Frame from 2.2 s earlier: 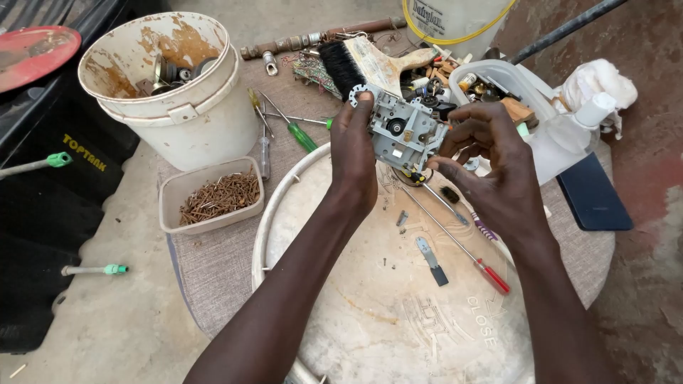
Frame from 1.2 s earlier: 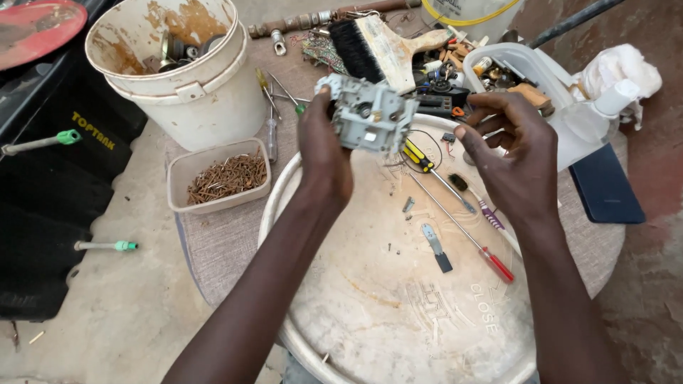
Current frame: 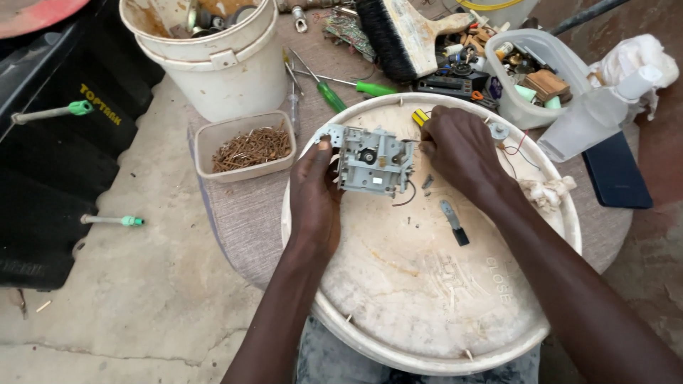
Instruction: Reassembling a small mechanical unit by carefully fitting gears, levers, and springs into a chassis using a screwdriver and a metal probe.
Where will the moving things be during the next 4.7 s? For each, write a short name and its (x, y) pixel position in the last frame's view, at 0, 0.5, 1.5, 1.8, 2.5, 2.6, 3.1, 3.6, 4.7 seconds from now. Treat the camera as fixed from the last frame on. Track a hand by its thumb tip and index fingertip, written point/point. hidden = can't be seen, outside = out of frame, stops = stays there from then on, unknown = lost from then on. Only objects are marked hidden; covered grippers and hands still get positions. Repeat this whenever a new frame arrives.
grey metal cassette mechanism chassis: (372, 161) (402, 124) (421, 84) (404, 86) (418, 89) (428, 94) (431, 91) (437, 88) (463, 98)
left hand: (325, 143)/(346, 132) (356, 93)/(372, 89) (408, 44)/(421, 52) (399, 47)/(414, 55) (411, 46)/(422, 64) (417, 50)/(422, 66) (410, 50)/(416, 64) (410, 35)/(420, 60) (468, 23)/(500, 23)
right hand: (426, 148)/(432, 150) (429, 150)/(432, 146) (455, 115)/(455, 119) (472, 93)/(463, 112) (485, 70)/(482, 71) (497, 64)/(484, 69) (487, 77)/(486, 73) (498, 67)/(491, 70) (454, 102)/(434, 88)

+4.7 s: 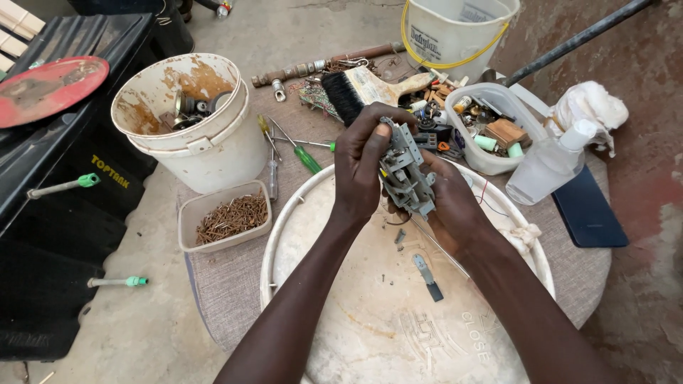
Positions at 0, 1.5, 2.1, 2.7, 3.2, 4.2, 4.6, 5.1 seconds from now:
grey metal cassette mechanism chassis: (406, 171) (424, 142) (410, 139) (406, 142) (408, 142) (398, 136) stops
left hand: (386, 119)/(416, 115) (409, 142)/(408, 92) (394, 136)/(398, 91) (391, 139)/(396, 94) (390, 140)/(401, 104) (380, 129)/(385, 98) stops
right hand: (405, 169)/(388, 156) (482, 134)/(475, 129) (469, 129)/(474, 126) (460, 137)/(464, 136) (452, 136)/(462, 134) (435, 147)/(443, 144) (432, 150)/(438, 146) (432, 151)/(434, 149)

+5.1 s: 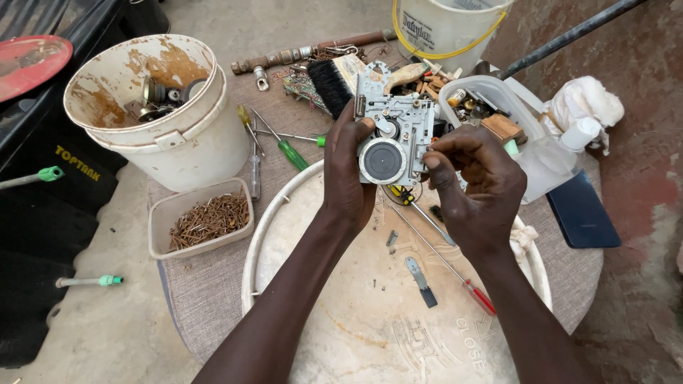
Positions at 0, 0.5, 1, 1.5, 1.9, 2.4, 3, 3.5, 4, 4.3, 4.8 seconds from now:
grey metal cassette mechanism chassis: (393, 131) (363, 127) (368, 129) (368, 131) (368, 135) (374, 135) (382, 135) (399, 141) (404, 145) stops
tiny metal spring: hidden hidden hidden hidden hidden hidden (424, 149) (448, 140) stops
left hand: (374, 125)/(381, 89) (346, 125)/(353, 113) (346, 126)/(355, 121) (355, 127)/(369, 117) (355, 129)/(384, 116) (359, 132)/(392, 124) (363, 132)/(381, 118) (375, 131)/(392, 92) (380, 133)/(401, 95) (380, 136)/(411, 103) (373, 132)/(415, 106)
right hand: (433, 151)/(435, 149) (411, 163)/(416, 158) (399, 169)/(400, 166) (407, 162)/(405, 155) (391, 179)/(386, 170) (407, 158)/(405, 152) (435, 152)/(430, 148) (446, 142)/(458, 142) (453, 141)/(452, 143) stops

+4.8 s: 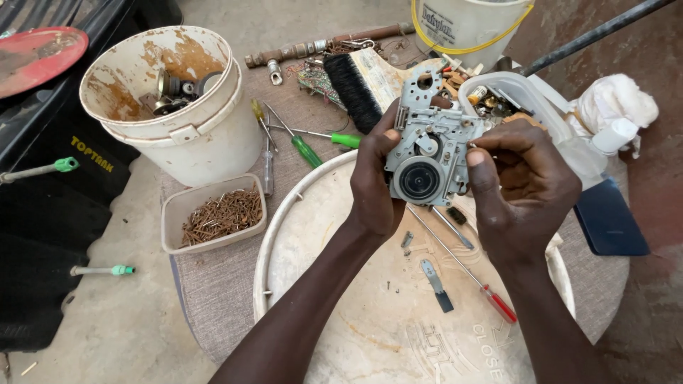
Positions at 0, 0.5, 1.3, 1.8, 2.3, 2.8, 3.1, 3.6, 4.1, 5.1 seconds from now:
grey metal cassette mechanism chassis: (431, 146) (434, 149) (434, 150) (441, 152) (444, 149) (442, 147) (441, 148) (442, 148) (442, 155) (449, 158)
tiny metal spring: (472, 145) (476, 143) (511, 129) (511, 130) (510, 132) hidden hidden hidden hidden hidden
left hand: (398, 132)/(443, 105) (392, 124)/(425, 119) (389, 124)/(410, 133) (398, 124)/(455, 112) (406, 121)/(455, 97) (420, 130)/(452, 110) (422, 135)/(449, 112) (422, 136)/(450, 112) (417, 135)/(467, 120) (424, 133)/(469, 119)
right hand: (477, 145)/(476, 147) (479, 142)/(479, 146) (513, 130)/(524, 136) (514, 133)/(519, 133) (513, 136)/(518, 136) (476, 138)/(474, 126) (473, 140)/(470, 130) (472, 143)/(466, 132) (476, 142)/(476, 133) (490, 135)/(490, 135)

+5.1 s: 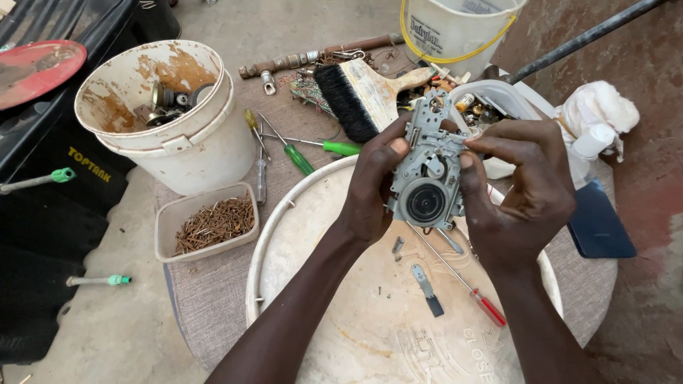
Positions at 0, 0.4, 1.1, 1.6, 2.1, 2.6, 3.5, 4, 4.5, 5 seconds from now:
grey metal cassette mechanism chassis: (431, 165) (436, 165) (455, 153) (480, 140) (472, 138) (478, 136) (424, 115) (422, 110) (427, 113) (431, 117)
left hand: (405, 142)/(450, 127) (411, 138)/(445, 121) (415, 134)/(453, 115) (466, 202)/(450, 99) (474, 209)/(451, 104) (489, 215)/(456, 99) (436, 158)/(394, 79) (432, 160)/(392, 79) (436, 163)/(402, 81) (442, 168)/(402, 84)
right hand: (470, 142)/(470, 142) (475, 139)/(476, 139) (493, 132)/(490, 133) (505, 131)/(501, 129) (498, 132)/(494, 130) (485, 144)/(490, 130) (470, 140)/(457, 142) (475, 140)/(463, 141) (474, 145)/(463, 149) (483, 140)/(471, 143)

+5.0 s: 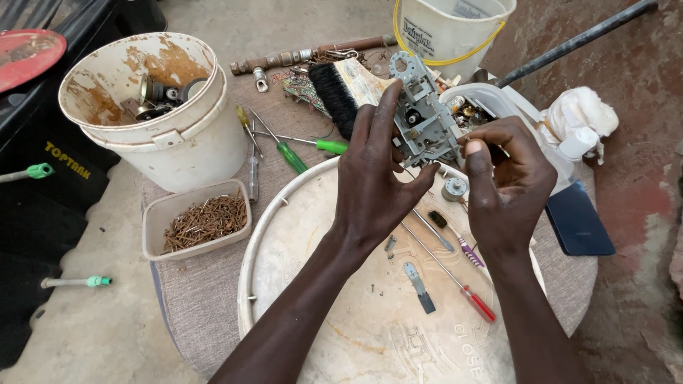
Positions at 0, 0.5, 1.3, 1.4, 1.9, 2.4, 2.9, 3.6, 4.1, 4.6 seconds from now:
grey metal cassette mechanism chassis: (425, 115) (437, 119) (445, 119) (447, 117) (459, 117) (454, 117) (461, 111) (465, 112) (440, 113) (442, 114)
left hand: (434, 165)/(397, 81) (443, 172)/(409, 81) (459, 167)/(422, 86) (454, 163)/(429, 87) (433, 170)/(447, 91) (443, 166)/(444, 90) (450, 155)/(454, 106) (469, 172)/(466, 96) (455, 153)/(444, 109) (452, 159)/(438, 103)
right hand: (475, 137)/(463, 141) (472, 135)/(471, 133) (480, 131)/(484, 127) (483, 131)/(486, 128) (498, 128)/(494, 121) (495, 130)/(493, 124) (499, 126)/(499, 121) (504, 124)/(504, 119) (482, 132)/(483, 126) (477, 138)/(485, 136)

